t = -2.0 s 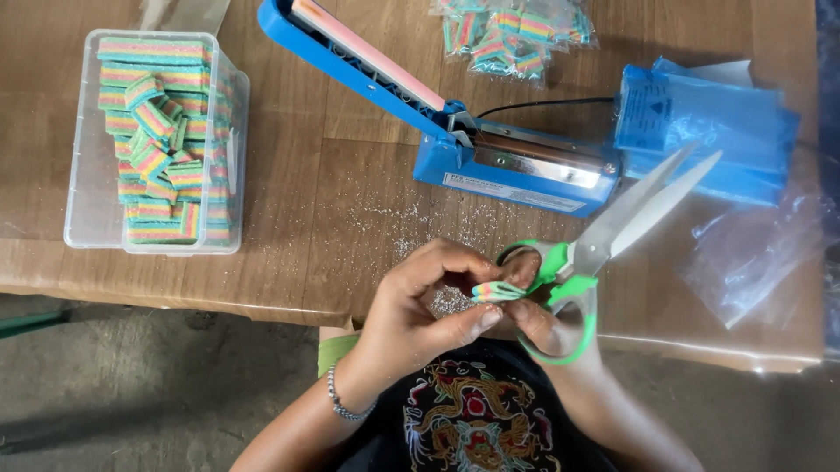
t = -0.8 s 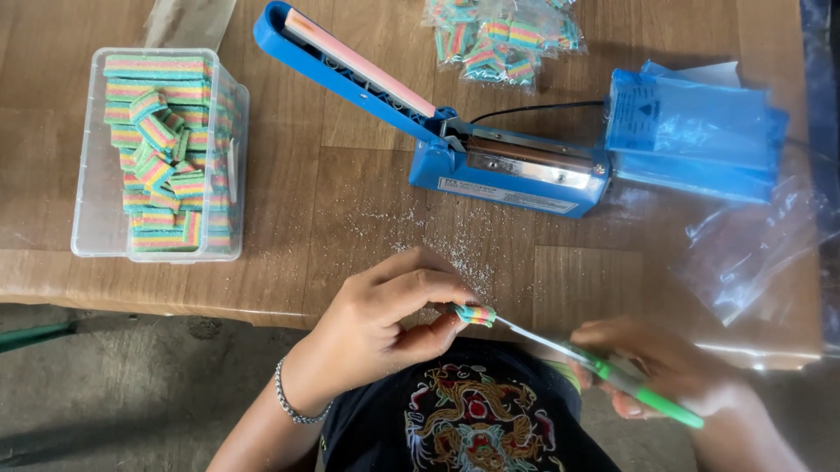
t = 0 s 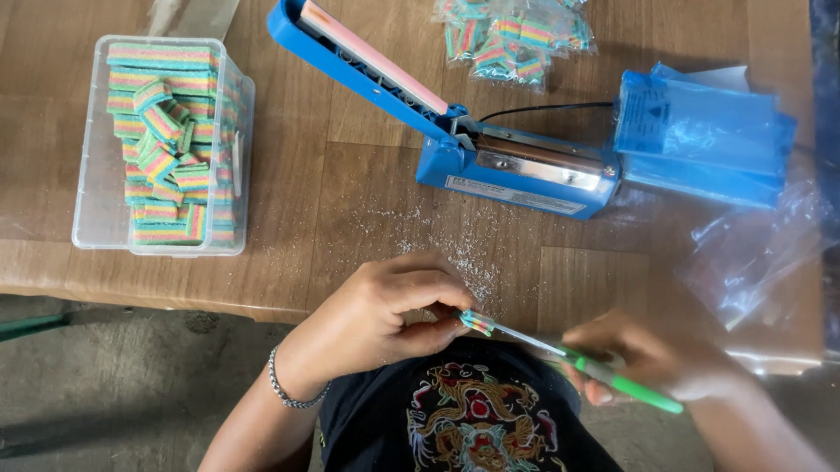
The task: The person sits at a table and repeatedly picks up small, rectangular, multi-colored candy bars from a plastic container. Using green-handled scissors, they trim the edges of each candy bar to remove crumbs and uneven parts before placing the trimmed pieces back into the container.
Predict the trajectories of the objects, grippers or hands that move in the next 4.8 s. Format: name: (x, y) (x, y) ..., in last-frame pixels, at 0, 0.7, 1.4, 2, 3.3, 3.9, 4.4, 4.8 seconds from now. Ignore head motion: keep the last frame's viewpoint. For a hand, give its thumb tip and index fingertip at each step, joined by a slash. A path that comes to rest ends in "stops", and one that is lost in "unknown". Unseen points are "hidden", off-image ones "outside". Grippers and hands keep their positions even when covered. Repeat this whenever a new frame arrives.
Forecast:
green-handled scissors: (572, 357) (595, 353) (678, 260) (681, 257) (675, 267) (672, 266) (665, 266) (663, 272)
rainbow-striped candy strip: (478, 321) (474, 318) (97, 105) (137, 102) (143, 108) stops
left hand: (471, 323)/(468, 316) (463, 319)/(465, 312) (104, 121)/(99, 106) (116, 134)/(135, 141) (149, 214)/(146, 201) (137, 145)/(124, 145) (98, 230)/(117, 233) (108, 189)/(119, 204)
right hand: (578, 386)/(587, 393) (616, 382)/(590, 382) (662, 276)/(628, 283) (676, 277)/(636, 284) (667, 287)/(620, 291) (661, 290)/(626, 281) (652, 291)/(619, 281) (646, 291)/(617, 297)

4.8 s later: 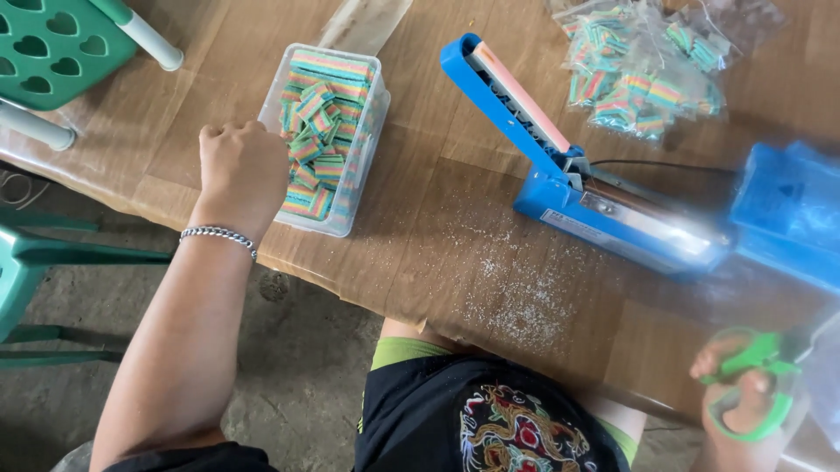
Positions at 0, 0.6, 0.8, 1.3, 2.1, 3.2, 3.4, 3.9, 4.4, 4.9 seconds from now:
green-handled scissors: (780, 353) (777, 351) (774, 351) (773, 349) (736, 332) (650, 309) stops
rainbow-striped candy strip: hidden hidden hidden hidden (274, 139) (554, 297) (545, 300) (566, 297) stops
left hand: (264, 155)/(266, 169) (279, 163)/(277, 164) (274, 172)/(273, 159) (283, 174)/(264, 159) (256, 141)/(263, 117) (550, 298)/(545, 287) (551, 327)/(558, 320) (558, 345)/(561, 334) (558, 326)/(538, 315) (551, 317)/(545, 300)
right hand: (754, 369)/(713, 369) (756, 371)/(707, 360) (753, 368)/(704, 367) (750, 369)/(701, 363) (696, 350)/(700, 338) (574, 309)/(542, 290) (582, 299)/(554, 271) (569, 311)/(569, 272) (576, 320)/(585, 286) (561, 329)/(580, 288)

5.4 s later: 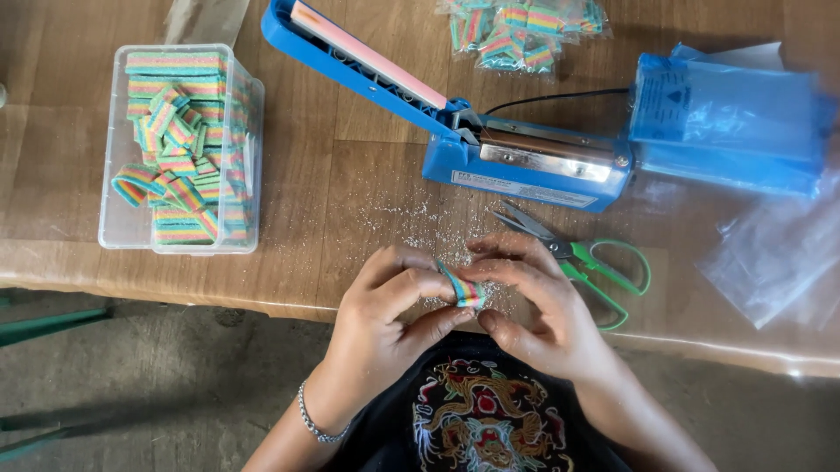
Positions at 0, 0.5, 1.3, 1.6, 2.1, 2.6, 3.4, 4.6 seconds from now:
rainbow-striped candy strip: (465, 290) (470, 287) (469, 286) (465, 289) (466, 287) (477, 285) (481, 294) (474, 291)
left hand: (469, 309)/(457, 296) (469, 302)/(451, 290) (456, 289)/(445, 280) (456, 292)/(445, 283) (459, 298)/(454, 280) (460, 291)/(470, 268) (465, 306)/(471, 285) (461, 301)/(456, 276)
right hand: (481, 316)/(466, 272) (470, 310)/(474, 278) (476, 297)/(477, 262) (475, 296)/(476, 273) (476, 301)/(478, 268) (475, 293)/(476, 275) (475, 308)/(487, 286) (478, 303)/(483, 276)

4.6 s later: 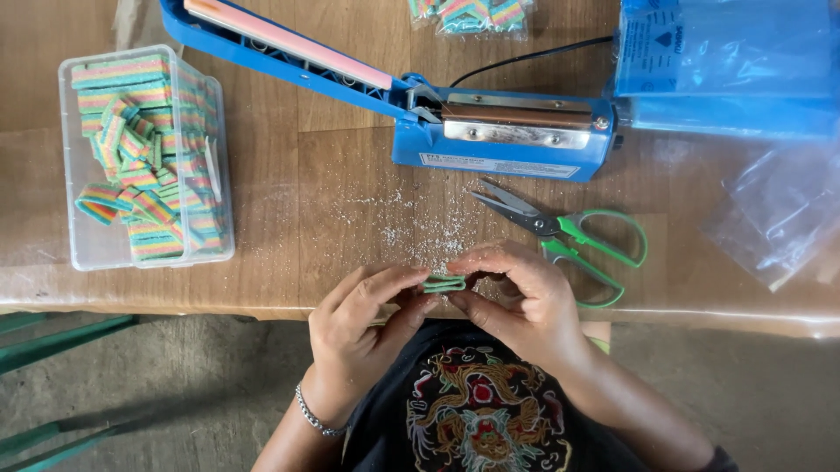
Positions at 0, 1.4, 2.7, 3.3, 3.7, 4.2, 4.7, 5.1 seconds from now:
rainbow-striped candy strip: (444, 283) (450, 295) (456, 292) stops
left hand: (431, 295)/(420, 271) (438, 306)/(431, 289) (440, 301)/(435, 279) (442, 300)/(427, 285) (444, 299)/(437, 285) stops
right hand: (452, 295)/(452, 267) (452, 308)/(450, 281) (457, 306)/(458, 280) (461, 307)/(462, 278) (465, 302)/(461, 274) (463, 309)/(458, 281) (458, 311)/(459, 268) (467, 297)/(460, 273)

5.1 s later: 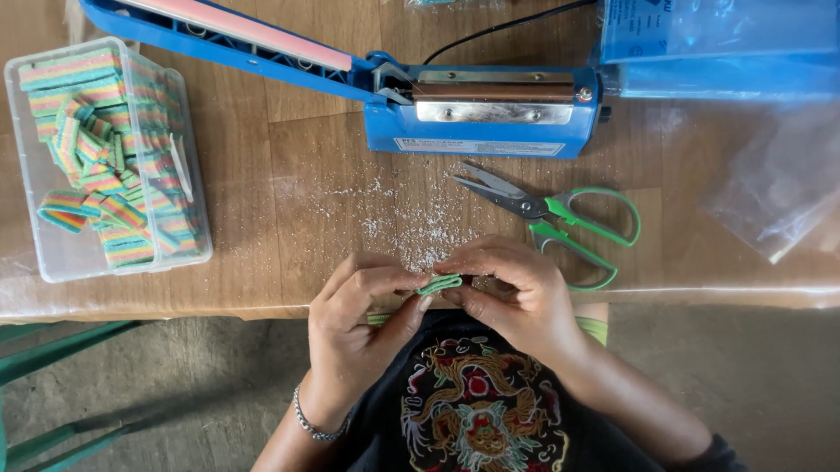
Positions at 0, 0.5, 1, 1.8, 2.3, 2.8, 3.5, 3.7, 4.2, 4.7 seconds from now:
green-handled scissors: (542, 208) (542, 208) (542, 208) (542, 208) (542, 208) (542, 208) (548, 212) (550, 217) (528, 322) (504, 350)
rainbow-striped candy strip: (440, 283) (438, 288) (435, 289) (437, 290) (438, 287) (427, 285) (397, 270) (379, 268) (392, 233) (424, 254)
left hand: (426, 292)/(418, 276) (422, 295)/(415, 279) (434, 301)/(421, 269) (425, 292)/(430, 276) (430, 295)/(426, 265) (426, 294)/(417, 276) (383, 279)/(391, 263) (365, 277)/(377, 260) (375, 243)/(395, 230) (407, 263)/(423, 249)
right hand: (450, 291)/(441, 266) (446, 299)/(446, 279) (445, 301)/(444, 284) (445, 299)/(447, 282) (444, 300)/(449, 283) (449, 309)/(451, 263) (575, 262)/(593, 221) (589, 262)/(589, 233) (587, 365)/(530, 368) (564, 401)/(512, 396)

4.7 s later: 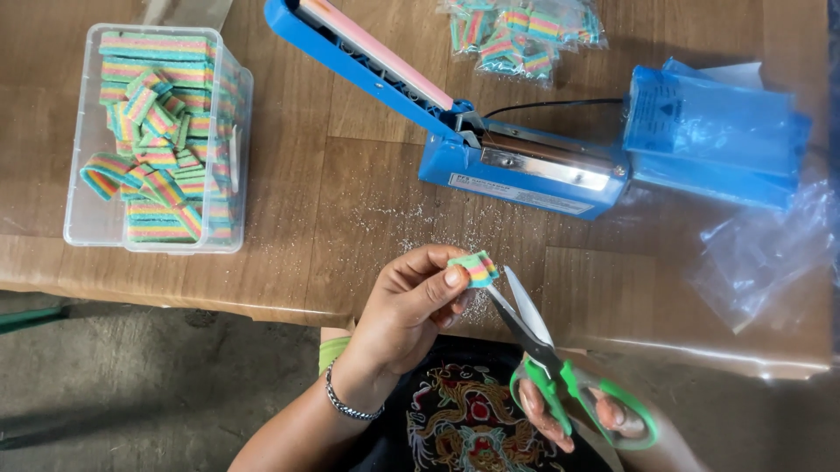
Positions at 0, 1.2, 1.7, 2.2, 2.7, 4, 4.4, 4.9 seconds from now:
green-handled scissors: (547, 363) (583, 313) (568, 283) (574, 257) (600, 355) (569, 354) (559, 330) (665, 273)
rainbow-striped candy strip: (474, 270) (492, 293) (512, 306) (501, 277) (481, 291) (483, 309) (472, 284) (95, 128)
left hand: (460, 275)/(471, 266) (490, 306)/(487, 287) (510, 312)/(510, 295) (501, 295)/(500, 266) (475, 303)/(474, 284) (474, 314)/(473, 301) (462, 296)/(459, 287) (97, 146)/(77, 133)
right hand: (604, 411)/(535, 413) (538, 367)/(538, 327) (521, 323)/(526, 297) (508, 285)/(511, 274) (623, 395)/(567, 377) (568, 394)/(586, 389) (568, 356)/(568, 367) (661, 307)/(623, 298)

